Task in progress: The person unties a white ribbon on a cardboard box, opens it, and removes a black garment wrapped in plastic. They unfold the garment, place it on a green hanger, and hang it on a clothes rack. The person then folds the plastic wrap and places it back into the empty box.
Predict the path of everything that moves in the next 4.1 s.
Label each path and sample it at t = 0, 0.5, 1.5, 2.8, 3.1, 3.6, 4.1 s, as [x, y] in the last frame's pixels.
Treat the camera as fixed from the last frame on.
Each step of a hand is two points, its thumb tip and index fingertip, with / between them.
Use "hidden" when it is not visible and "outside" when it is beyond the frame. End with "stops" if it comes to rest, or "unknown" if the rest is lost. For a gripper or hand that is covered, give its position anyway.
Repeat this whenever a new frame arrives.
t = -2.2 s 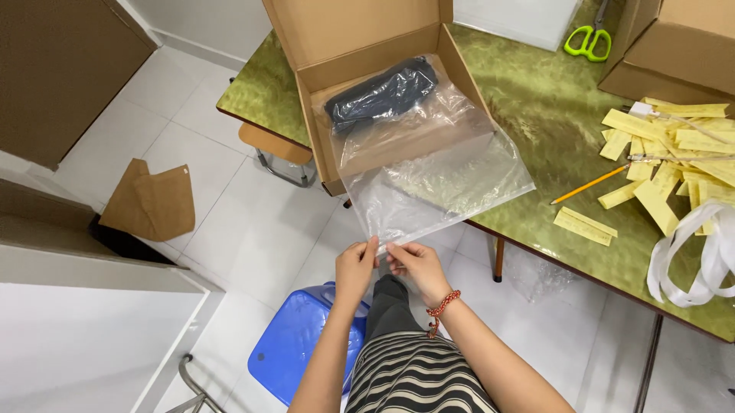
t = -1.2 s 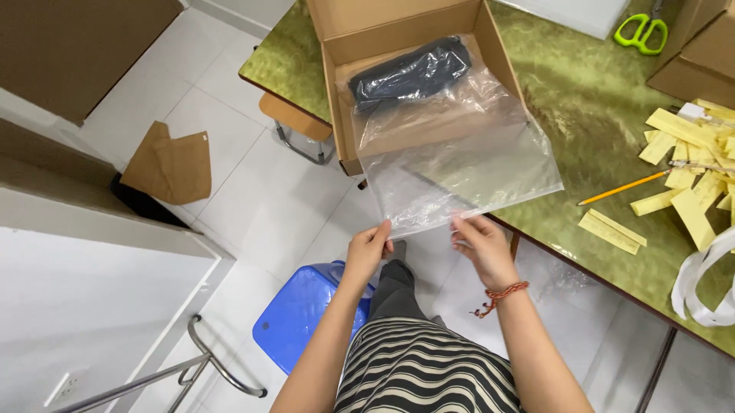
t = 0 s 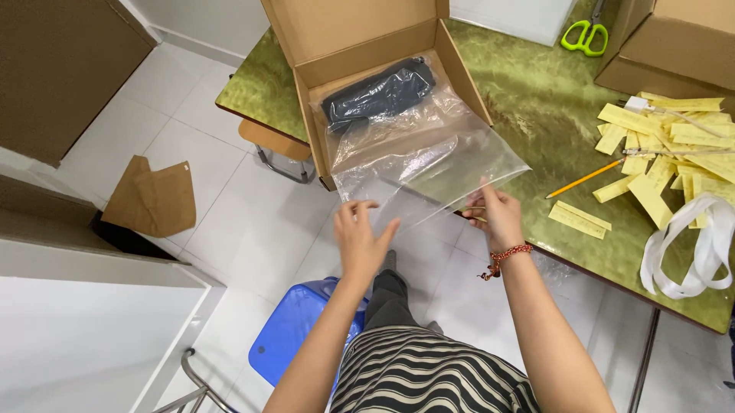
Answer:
clear plastic bag: [419, 151] [419, 157] [410, 118] [413, 113] [401, 75] [415, 85] [368, 104]
black garment with white drawstrings: [378, 95] [378, 95] [378, 95] [374, 85] [377, 57] [413, 67] [369, 146]
left hand: [397, 222]/[374, 208] [431, 216]/[423, 198] [395, 85]/[376, 96] [352, 97]/[350, 91] [341, 65]/[334, 55] [325, 51]/[326, 53] [256, 67]/[263, 69]
right hand: [480, 177]/[470, 197] [486, 188]/[485, 198] [406, 122]/[419, 116] [351, 59]/[385, 78] [371, 36]/[398, 55] [431, 45]/[420, 63] [348, 134]/[351, 134]

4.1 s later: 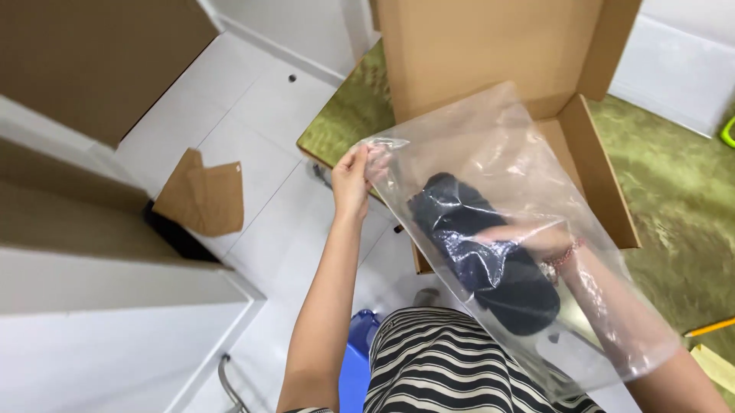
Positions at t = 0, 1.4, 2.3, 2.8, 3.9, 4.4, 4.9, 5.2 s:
clear plastic bag: [517, 235] [486, 229] [489, 224] [497, 211] outside stops
black garment with white drawstrings: [485, 252] [513, 237] [563, 239] [681, 258] outside outside outside outside
left hand: [366, 144]/[370, 142] [368, 113]/[376, 121] [370, 130]/[370, 135] [368, 130]/[358, 119] outside outside outside outside
right hand: [463, 237]/[456, 221] [507, 230]/[518, 192] [564, 222]/[555, 206] [700, 235]/[701, 234] outside outside outside outside

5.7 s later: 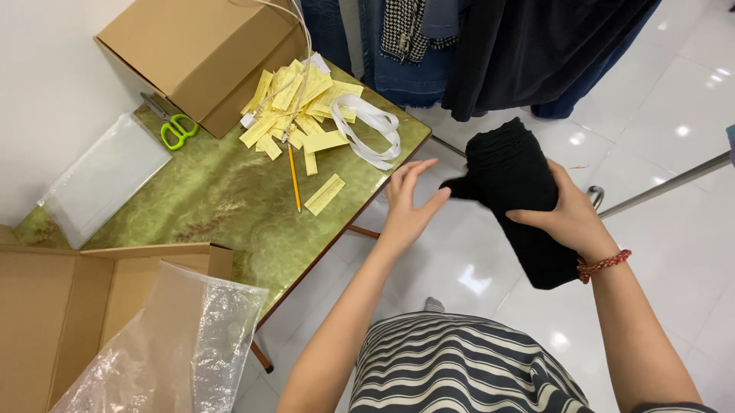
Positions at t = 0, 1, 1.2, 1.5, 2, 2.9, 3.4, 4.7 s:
black garment with white drawstrings: [523, 197] [517, 198] [514, 193] [519, 199] [529, 188] [548, 174] [565, 173] [559, 173]
left hand: [445, 192]/[435, 163] [435, 174]/[426, 189] [427, 181]/[429, 192] [428, 161]/[432, 172] [454, 200]/[467, 159] [494, 173]/[468, 131] [487, 161]/[510, 144] [505, 142]/[497, 137]
right hand: [510, 213]/[535, 161] [619, 211]/[600, 135] [574, 224]/[592, 129] [587, 160]/[579, 158] [611, 159]/[578, 169] [634, 136]/[612, 147] [636, 168]/[625, 167] [645, 174]/[632, 132]

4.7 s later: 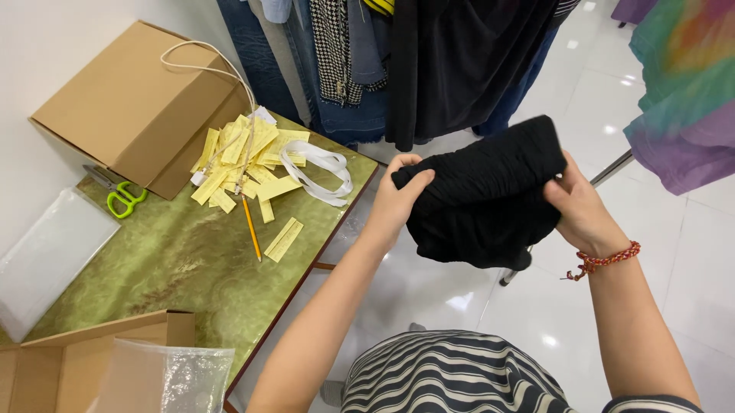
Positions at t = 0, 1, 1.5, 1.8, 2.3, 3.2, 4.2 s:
black garment with white drawstrings: [482, 193] [488, 207] [523, 192] [539, 166] [587, 135] [543, 33] [556, 92]
left hand: [430, 173]/[424, 168] [482, 196]/[455, 133] [511, 152]/[502, 155] [555, 121]/[548, 119] [531, 93]/[549, 77] outside [630, 6]/outside
right hand: [549, 184]/[536, 148] [554, 131]/[507, 148] [548, 166]/[564, 119] [618, 121]/[617, 105] outside outside outside

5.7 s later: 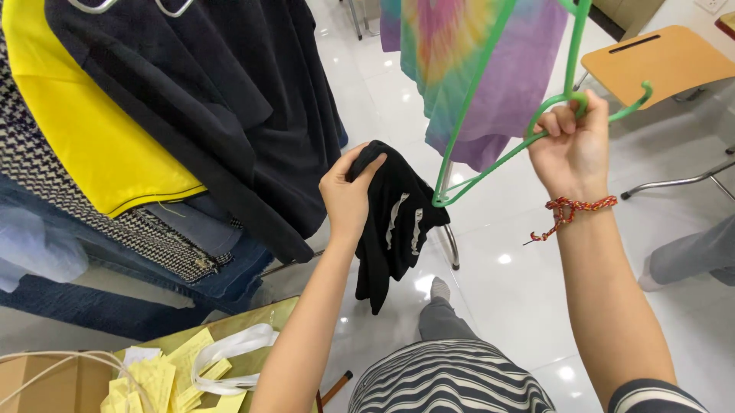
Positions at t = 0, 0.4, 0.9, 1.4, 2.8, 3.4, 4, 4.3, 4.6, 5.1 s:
black garment with white drawstrings: [393, 218] [395, 221] [408, 223] [436, 219] [499, 205] [478, 61] outside [419, 269] stops
green plastic hanger: [534, 92] [499, 103] [456, 169] [455, 164] [486, 97] outside outside outside hidden hidden
left hand: [383, 158]/[375, 145] [382, 154]/[373, 141] [338, 153]/[336, 148] [325, 163]/[324, 156] [431, 93]/[438, 74] [391, 39]/[395, 17] [349, 56]/[368, 54] [388, 131]/[396, 125] [369, 227]/[375, 222] [321, 410]/[316, 400]
right hand: [579, 90]/[582, 113] [529, 100]/[524, 114] [497, 152]/[496, 164] [462, 134]/[470, 155] [582, 159]/[560, 136] outside outside [431, 32]/outside [409, 187]/[409, 170] [354, 378]/[339, 375]

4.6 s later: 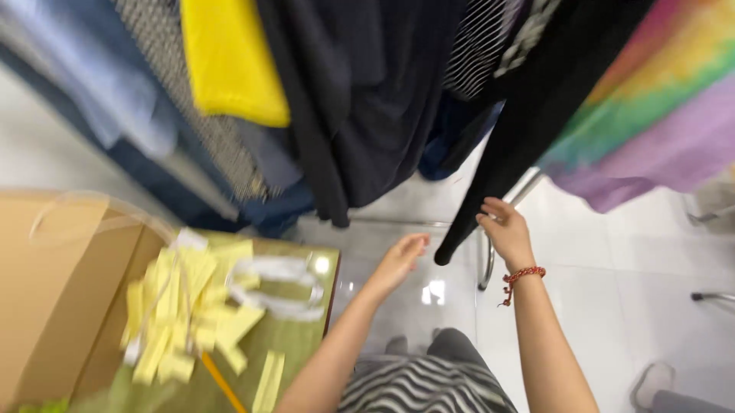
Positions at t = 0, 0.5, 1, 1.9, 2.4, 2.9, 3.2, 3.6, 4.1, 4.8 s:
left hand: [421, 239]/[427, 236] [298, 388]/[297, 376] outside outside outside outside outside outside outside outside
right hand: [478, 217]/[486, 200] [341, 377]/[328, 365] outside outside outside outside outside outside outside outside

